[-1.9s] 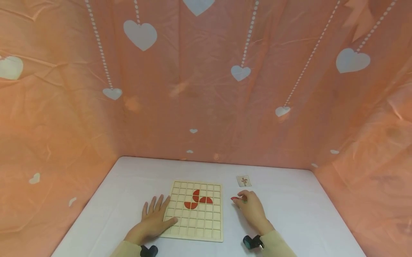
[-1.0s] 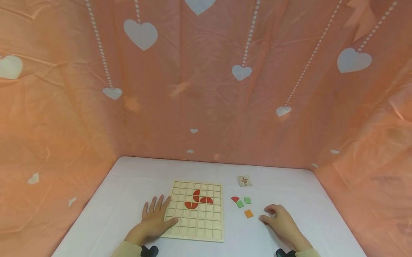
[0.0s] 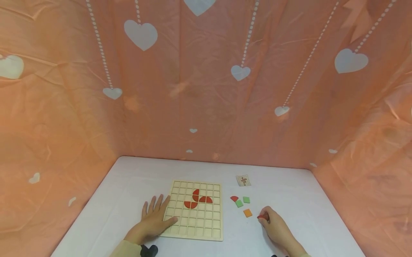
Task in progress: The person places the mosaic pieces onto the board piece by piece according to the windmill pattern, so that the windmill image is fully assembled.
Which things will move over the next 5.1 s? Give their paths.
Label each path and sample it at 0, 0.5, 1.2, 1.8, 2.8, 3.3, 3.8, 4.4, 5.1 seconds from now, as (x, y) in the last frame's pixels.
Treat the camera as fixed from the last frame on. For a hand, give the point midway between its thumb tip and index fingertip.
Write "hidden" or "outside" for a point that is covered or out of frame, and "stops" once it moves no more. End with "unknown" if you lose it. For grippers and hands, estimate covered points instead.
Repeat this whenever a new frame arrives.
red quarter-circle tile: (261, 216) (244, 208) (204, 206) (201, 206) stops
right hand: (257, 218) (241, 208) (202, 203) (198, 206) (202, 208) (231, 198) (233, 200) (230, 199) (223, 199)

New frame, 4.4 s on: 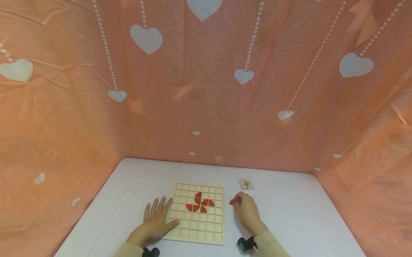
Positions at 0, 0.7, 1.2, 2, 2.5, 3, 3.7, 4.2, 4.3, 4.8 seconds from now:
red quarter-circle tile: (233, 202) (229, 202) (232, 199) (220, 209) (205, 212) (203, 217) (202, 220) (202, 216) stops
right hand: (232, 202) (226, 203) (228, 200) (211, 210) (198, 216) (199, 217) (200, 221) (201, 216) (200, 215) (196, 217)

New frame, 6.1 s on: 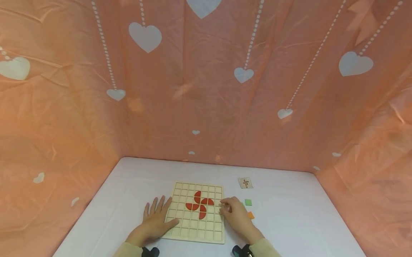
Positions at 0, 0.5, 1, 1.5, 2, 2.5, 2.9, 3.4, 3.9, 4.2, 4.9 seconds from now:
green square tile: (248, 202) (248, 202) (248, 201) (249, 201) (245, 198) (194, 211) (189, 214) (191, 214) (193, 213) stops
right hand: (218, 206) (247, 201) (247, 202) (248, 202) (244, 198) (193, 210) (187, 214) (188, 215) (191, 216) (192, 216) (238, 208)

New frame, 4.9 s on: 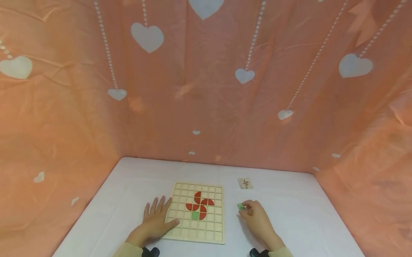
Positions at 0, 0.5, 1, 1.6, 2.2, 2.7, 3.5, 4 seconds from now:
orange square tile: (249, 216) (249, 216) (248, 218) (248, 217) (245, 219) (211, 219) (195, 221) (193, 224)
right hand: (238, 208) (247, 216) (247, 218) (246, 218) (246, 220) (210, 219) (191, 222) (190, 226)

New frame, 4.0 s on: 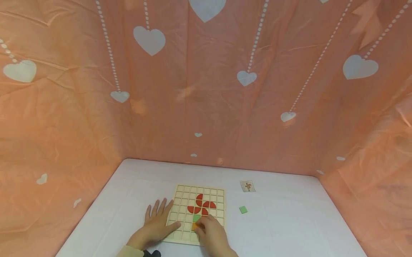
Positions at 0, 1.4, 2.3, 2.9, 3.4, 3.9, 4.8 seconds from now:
green square tile: (243, 210) (244, 209) (244, 210) (243, 211) (242, 212) (215, 221) (198, 233)
right hand: (192, 229) (240, 208) (241, 211) (241, 212) (239, 212) (213, 220) (192, 235)

